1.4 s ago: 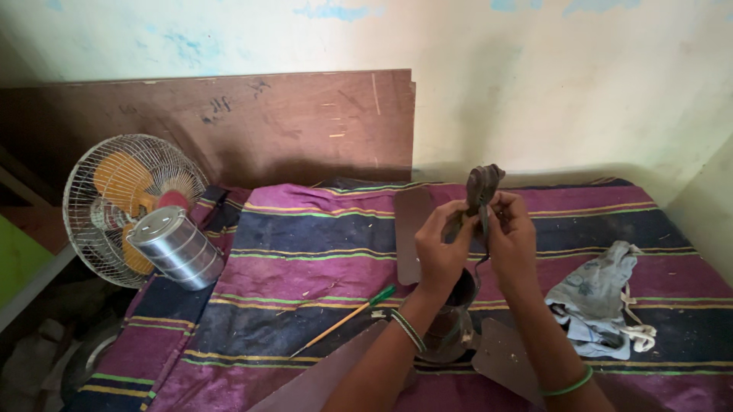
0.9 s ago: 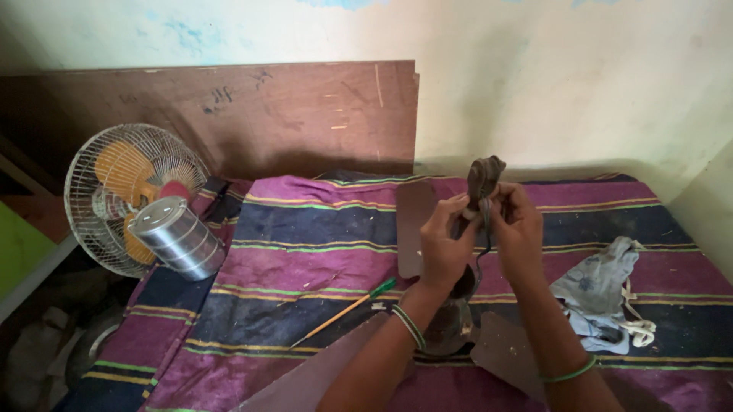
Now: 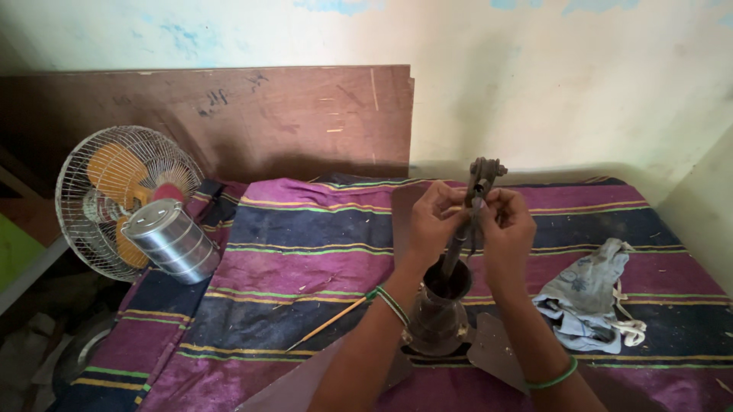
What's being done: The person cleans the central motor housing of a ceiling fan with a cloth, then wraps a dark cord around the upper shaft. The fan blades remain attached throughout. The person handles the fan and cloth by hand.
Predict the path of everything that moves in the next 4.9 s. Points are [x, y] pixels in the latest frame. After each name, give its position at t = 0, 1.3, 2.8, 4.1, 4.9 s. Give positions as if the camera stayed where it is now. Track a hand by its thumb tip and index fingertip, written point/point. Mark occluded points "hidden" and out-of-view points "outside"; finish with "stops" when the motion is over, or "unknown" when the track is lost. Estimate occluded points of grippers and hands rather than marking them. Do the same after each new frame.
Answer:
right hand: [480, 203]/[486, 199] [484, 205]/[476, 200] [479, 213]/[473, 200] [491, 216]/[490, 211] [503, 201]/[501, 191]

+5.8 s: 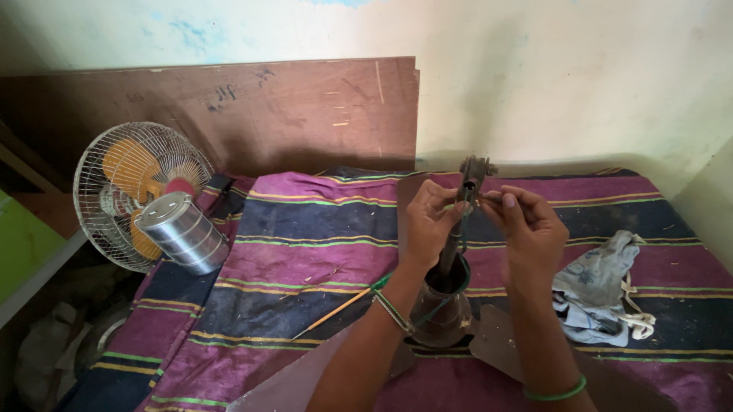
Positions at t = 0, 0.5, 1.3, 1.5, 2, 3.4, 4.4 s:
brown ceiling fan with shaft: [444, 287] [444, 287] [443, 288] [442, 286] [443, 285] [442, 282] [427, 297]
right hand: [510, 198]/[505, 191] [509, 195]/[500, 191] [508, 194]/[500, 190] [511, 195]/[501, 191] [500, 196]/[493, 193] [486, 203]/[483, 191] [495, 199]/[491, 197]

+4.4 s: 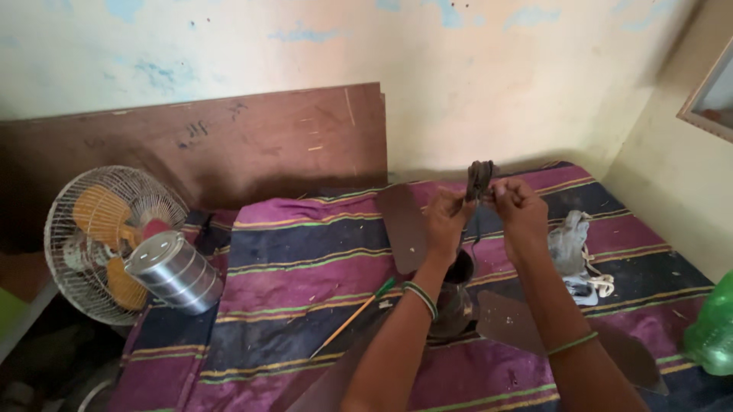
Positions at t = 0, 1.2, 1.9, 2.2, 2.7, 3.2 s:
brown ceiling fan with shaft: [454, 280] [478, 272] [462, 271] stops

